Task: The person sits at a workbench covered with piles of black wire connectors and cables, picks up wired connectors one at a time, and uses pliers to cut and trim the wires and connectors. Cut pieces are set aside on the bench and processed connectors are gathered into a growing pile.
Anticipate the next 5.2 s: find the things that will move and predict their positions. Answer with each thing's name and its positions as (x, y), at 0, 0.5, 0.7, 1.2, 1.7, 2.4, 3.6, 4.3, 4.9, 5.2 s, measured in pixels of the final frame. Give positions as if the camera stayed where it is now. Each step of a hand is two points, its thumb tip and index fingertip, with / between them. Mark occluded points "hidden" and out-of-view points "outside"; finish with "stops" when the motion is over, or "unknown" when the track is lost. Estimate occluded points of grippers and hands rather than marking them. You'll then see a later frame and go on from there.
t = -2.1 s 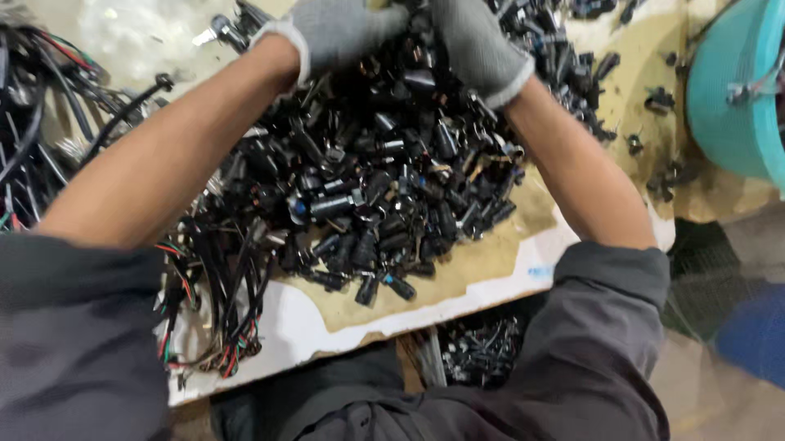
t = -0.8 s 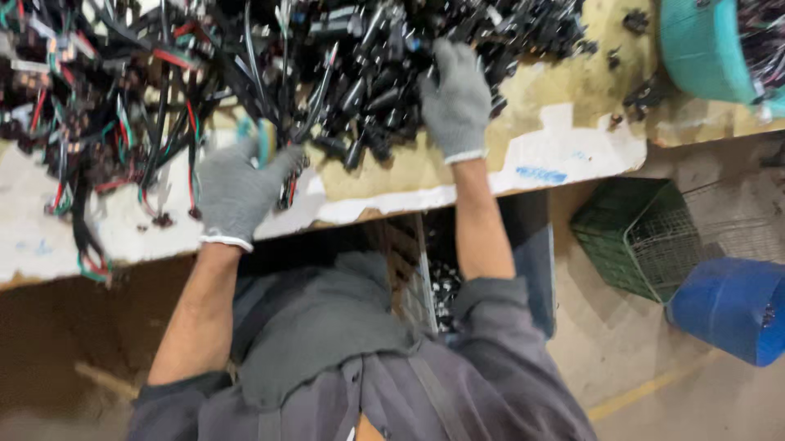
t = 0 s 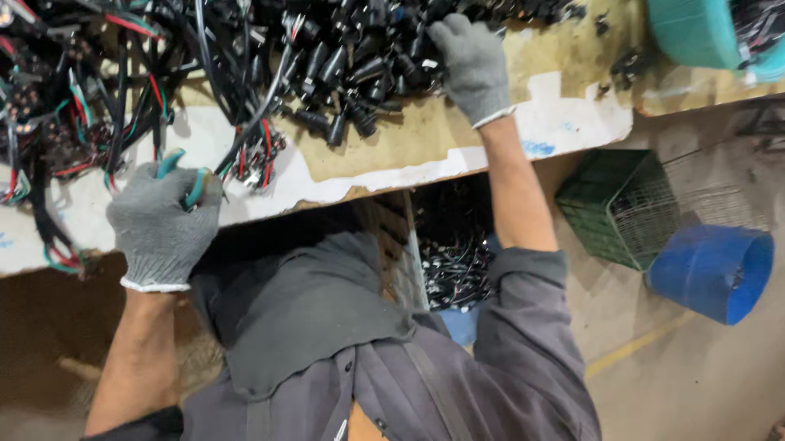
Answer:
teal and yellow handled pliers: (183, 176) (204, 186) (208, 183) (186, 179) (164, 210) (185, 292) (213, 192) (230, 221) (323, 404) (301, 262)
pile of black connectors: (380, 49) (395, 41) stops
black cylindrical connector: hidden hidden hidden (392, 83) (289, 218) hidden hidden hidden hidden hidden
black cable with red and green wires: (261, 110) (273, 123) (276, 120) (256, 125) (260, 143) (257, 161) hidden hidden hidden hidden
black cylindrical connector: hidden hidden hidden hidden hidden hidden (377, 154) (304, 243) hidden hidden
black cable with red and green wires: hidden hidden hidden hidden hidden hidden (219, 122) (256, 162) (234, 220) (117, 298)
left hand: (210, 178)/(199, 186) (212, 198)/(209, 186) (199, 202)/(210, 180) (205, 193)/(201, 180) (233, 227)/(230, 190) (287, 329)/(291, 316) (222, 209)/(213, 193) (284, 236)/(279, 208) (324, 366)/(338, 353) (322, 279)/(327, 262)
right hand: (448, 53)/(439, 31) (519, 32)/(529, 15) (354, 146)/(345, 139) (388, 108)/(384, 72) (272, 247)/(287, 202) (284, 259)/(284, 243) (370, 166)/(366, 141) (287, 286)/(262, 216) (293, 291)/(291, 271) (295, 314)/(287, 280)

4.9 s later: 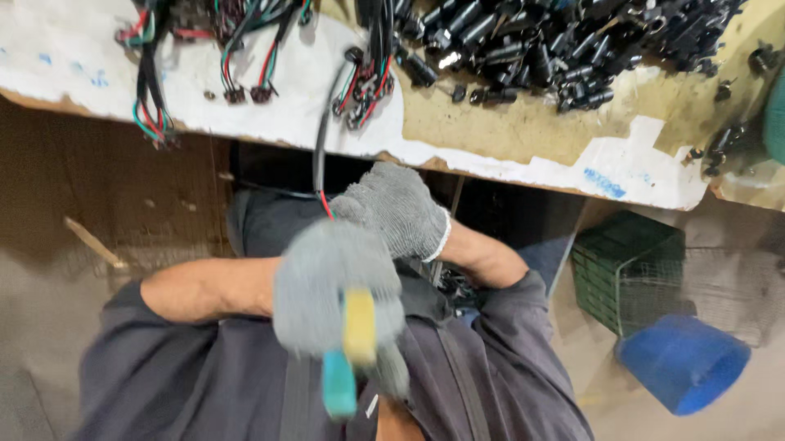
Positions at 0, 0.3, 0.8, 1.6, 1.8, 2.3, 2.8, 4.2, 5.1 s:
teal and yellow handled pliers: (348, 349) (385, 210) (298, 90) (319, 136) (319, 134) (311, 307) (338, 32) (302, 83) (207, 174)
black cable with red and green wires: (321, 147) (212, 178) hidden hidden hidden hidden hidden hidden hidden
black cable with red and green wires: hidden hidden (329, 42) (385, 79) (383, 75) (307, 143) hidden hidden hidden
black cylindrical connector: hidden hidden hidden hidden hidden hidden hidden (414, 163) (363, 205)
black cable with red and green wires: hidden hidden hidden hidden hidden hidden hidden (380, 60) (374, 114)
left hand: (358, 315)/(377, 308) (397, 234)/(411, 220) (307, 111)/(309, 95) (363, 180)/(374, 149) (362, 175)/(373, 146) (313, 311)/(343, 279) (351, 45)/(332, 43) (346, 134)/(356, 109) (325, 232)/(327, 212)
right hand: (345, 235)/(351, 215) (340, 257)/(344, 222) (403, 75)/(412, 56) (353, 206)/(358, 147) (343, 213)/(345, 145) (340, 240)/(341, 214) (387, 171)/(392, 153) (374, 174)/(407, 145) (354, 205)/(340, 162)

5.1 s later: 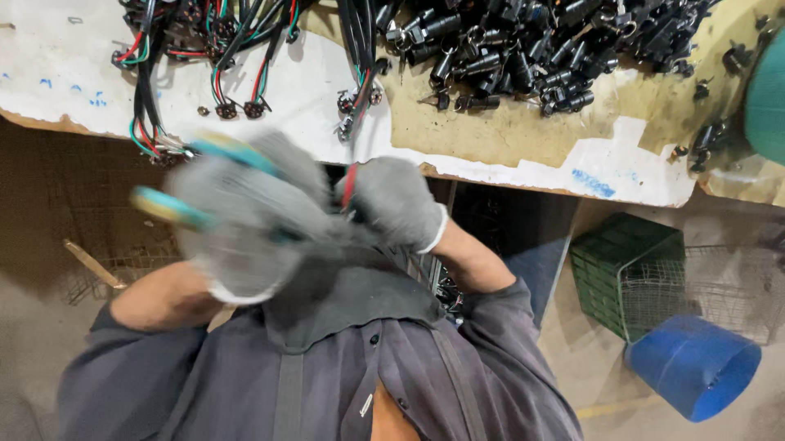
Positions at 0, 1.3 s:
teal and yellow handled pliers: (202, 181) (303, 82)
left hand: (316, 234)/(318, 215) (303, 97)/(300, 82)
right hand: (348, 211)/(332, 171) (470, 49)/(473, 19)

